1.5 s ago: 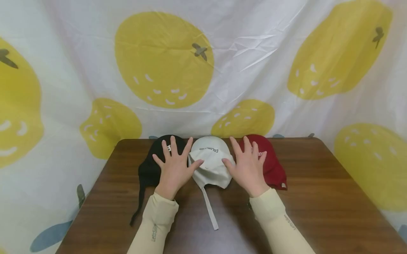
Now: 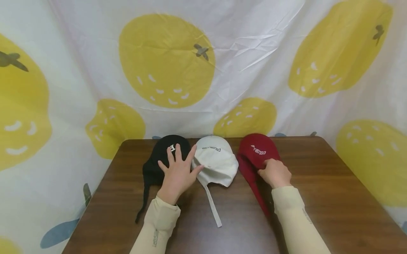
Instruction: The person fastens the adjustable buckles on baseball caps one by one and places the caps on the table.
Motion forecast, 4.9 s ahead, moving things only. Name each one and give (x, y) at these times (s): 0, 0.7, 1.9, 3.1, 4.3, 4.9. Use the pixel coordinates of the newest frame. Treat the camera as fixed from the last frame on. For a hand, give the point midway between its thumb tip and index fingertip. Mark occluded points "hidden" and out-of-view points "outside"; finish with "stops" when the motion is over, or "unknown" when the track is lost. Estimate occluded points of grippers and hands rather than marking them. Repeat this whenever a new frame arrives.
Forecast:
red baseball cap: (259, 157) (258, 154) (265, 142) (252, 127) (215, 146) (208, 167)
left hand: (202, 153) (200, 153) (198, 152) (196, 154) (193, 153) (186, 152)
right hand: (260, 165) (265, 156) (278, 129) (271, 112) (236, 132) (223, 153)

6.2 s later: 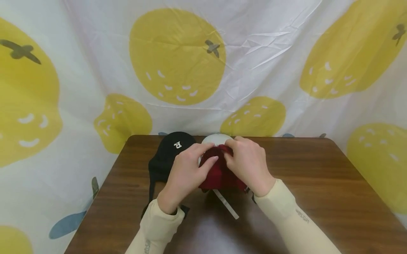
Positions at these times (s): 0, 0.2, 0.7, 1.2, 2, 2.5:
red baseball cap: (221, 169) (220, 169) (219, 167) (222, 164) (224, 162) (226, 157)
left hand: (217, 150) (217, 151) (213, 151) (209, 151) (206, 148) (225, 155)
right hand: (227, 150) (226, 148) (225, 147) (240, 151) (245, 151) (242, 147)

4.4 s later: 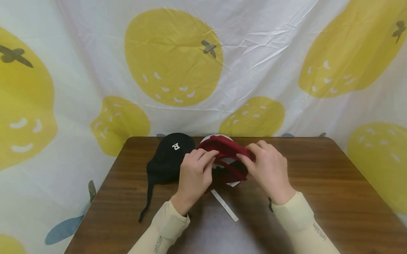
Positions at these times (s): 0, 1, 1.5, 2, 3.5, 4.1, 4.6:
left hand: (219, 154) (211, 153) (213, 154) (215, 154) (210, 149) (215, 157) (222, 161)
right hand: (243, 153) (237, 154) (236, 155) (235, 155) (233, 164) (238, 163) (241, 161)

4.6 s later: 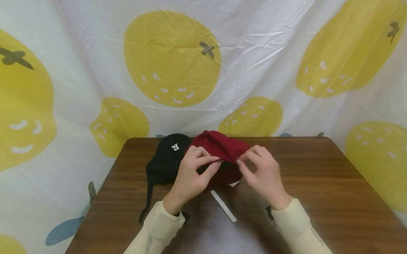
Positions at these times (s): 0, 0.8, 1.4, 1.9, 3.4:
left hand: (221, 160) (210, 147) (212, 145) (219, 151) (225, 160)

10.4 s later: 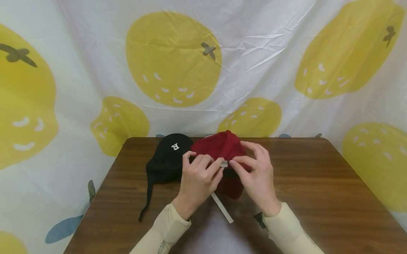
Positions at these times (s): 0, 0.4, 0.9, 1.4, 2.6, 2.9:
red baseball cap: (222, 159) (217, 156) (213, 155) (213, 155) (214, 156) (217, 157)
right hand: (232, 159) (234, 158) (235, 157) (235, 157) (241, 158) (243, 159)

